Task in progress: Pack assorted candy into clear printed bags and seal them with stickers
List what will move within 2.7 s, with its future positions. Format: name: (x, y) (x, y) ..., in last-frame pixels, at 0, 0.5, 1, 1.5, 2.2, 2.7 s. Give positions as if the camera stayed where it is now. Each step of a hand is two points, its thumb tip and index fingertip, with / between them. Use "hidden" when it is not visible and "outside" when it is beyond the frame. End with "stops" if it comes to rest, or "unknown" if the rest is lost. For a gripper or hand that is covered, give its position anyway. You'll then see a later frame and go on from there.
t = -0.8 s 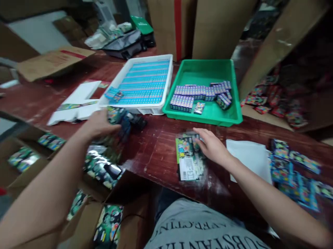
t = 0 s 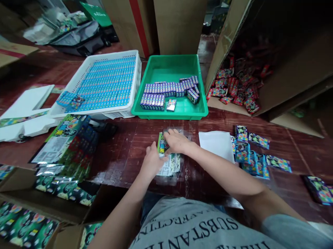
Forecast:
clear printed candy bag: (168, 152) (169, 167) (176, 151) (183, 161) (188, 181) (189, 178)
small stack of clear printed bags: (171, 156) (171, 164) (171, 148) stops
left hand: (167, 157)/(157, 142) (176, 168)/(177, 156) (176, 149)/(172, 146) (177, 155)/(163, 138) (179, 151)/(180, 151) (183, 153)/(183, 154)
right hand: (167, 156)/(165, 141) (177, 158)/(184, 154) (182, 148)/(182, 148) (188, 161)/(193, 144) (193, 154)/(190, 153) (197, 149)/(195, 155)

